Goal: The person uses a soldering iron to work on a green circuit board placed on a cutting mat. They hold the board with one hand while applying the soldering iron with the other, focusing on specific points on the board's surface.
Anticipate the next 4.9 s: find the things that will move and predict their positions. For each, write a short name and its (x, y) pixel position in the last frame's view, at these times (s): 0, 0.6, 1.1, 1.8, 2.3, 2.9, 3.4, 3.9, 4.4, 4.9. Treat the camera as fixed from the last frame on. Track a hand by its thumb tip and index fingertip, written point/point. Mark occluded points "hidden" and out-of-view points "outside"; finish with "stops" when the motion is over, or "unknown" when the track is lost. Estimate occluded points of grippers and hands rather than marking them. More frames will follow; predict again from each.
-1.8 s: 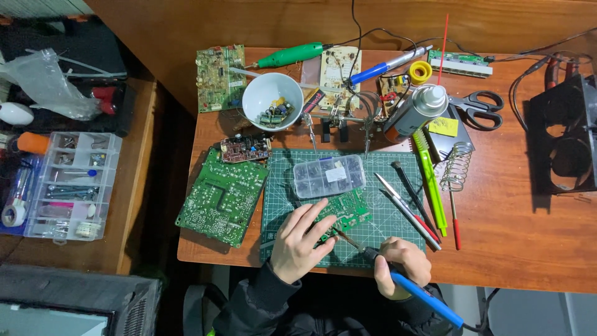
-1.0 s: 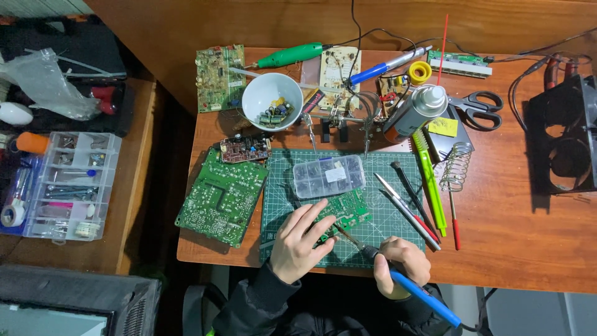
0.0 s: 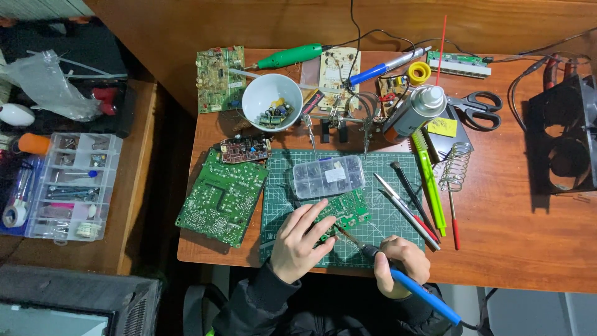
right hand: (378, 252)/(381, 260) (381, 254)/(384, 261) (385, 252)/(386, 260) (372, 253)/(376, 259) (372, 255)/(377, 261) stops

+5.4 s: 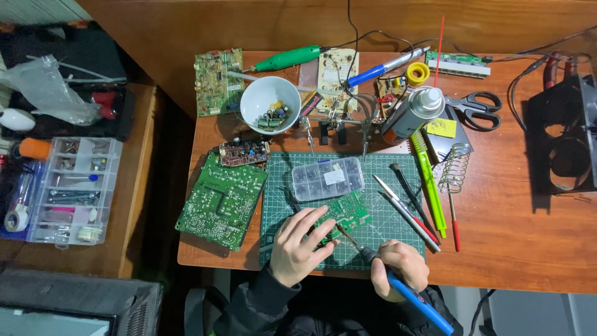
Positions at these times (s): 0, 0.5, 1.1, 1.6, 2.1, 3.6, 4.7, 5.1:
right hand: (375, 258)/(378, 264) (382, 250)/(384, 256) (385, 250)/(386, 256) (387, 252)/(388, 258) (376, 256)/(376, 255) (361, 257)/(366, 257) (360, 253)/(363, 253) (359, 253)/(363, 252)

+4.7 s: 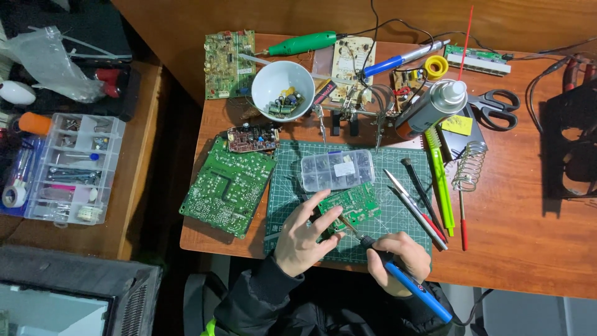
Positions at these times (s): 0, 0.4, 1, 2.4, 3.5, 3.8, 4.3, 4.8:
right hand: (369, 247)/(373, 247) (369, 247)/(372, 247) (378, 245)/(379, 247) (371, 243)/(374, 249) (381, 242)/(383, 248) stops

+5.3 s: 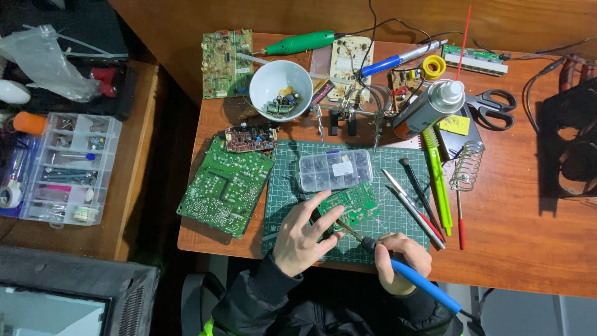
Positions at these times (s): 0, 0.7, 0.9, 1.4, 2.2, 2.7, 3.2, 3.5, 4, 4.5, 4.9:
blue-handled soldering iron: (397, 267) (397, 266) (399, 266) (400, 266) (402, 269) (428, 267) (467, 271) (448, 262) (449, 265) (455, 269) (455, 272)
right hand: (379, 244)/(381, 252) (377, 242)/(380, 249) (379, 245)/(381, 251) (380, 245)/(382, 252) (383, 245)/(386, 255) (414, 249)/(413, 248) (468, 269)/(452, 249) (435, 251)/(435, 241) (431, 249)/(437, 243) (441, 253)/(441, 248) (437, 252)/(441, 251)

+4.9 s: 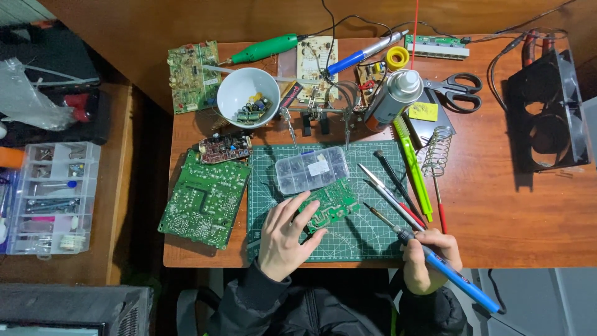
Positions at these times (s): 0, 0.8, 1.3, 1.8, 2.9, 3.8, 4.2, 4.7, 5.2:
blue-handled soldering iron: (432, 258) (437, 263) (434, 264) (426, 263) (429, 263) (429, 263) (416, 259) (407, 258) (402, 257)
right hand: (413, 240)/(417, 239) (420, 243)/(421, 251) (413, 242)/(416, 251) (403, 239)/(407, 245) (410, 240)/(414, 247) (409, 242)/(414, 246) (399, 239)/(403, 245) (388, 239)/(392, 243) (385, 242)/(390, 242)

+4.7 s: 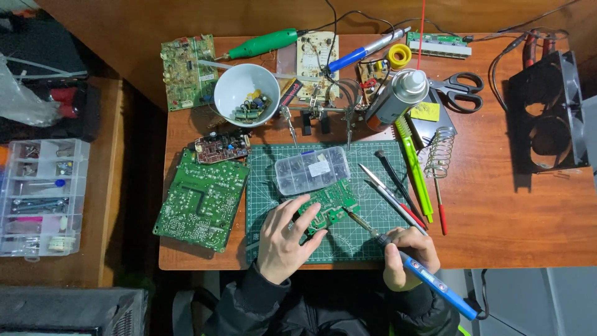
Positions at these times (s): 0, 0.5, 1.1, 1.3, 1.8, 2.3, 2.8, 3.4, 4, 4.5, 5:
blue-handled soldering iron: (410, 262) (405, 262) (396, 255) (393, 254) (390, 253) (389, 253) (392, 257) (389, 256) (389, 257) (381, 258) (379, 257)
right hand: (391, 242)/(395, 247) (388, 246)/(392, 246) (379, 239)/(384, 241) (374, 239)/(381, 239) (371, 237)/(377, 237) (369, 237)/(374, 238) (373, 240)/(378, 241) (369, 239)/(374, 239) (370, 241)/(375, 240) (359, 248)/(370, 239) (355, 249)/(365, 241)

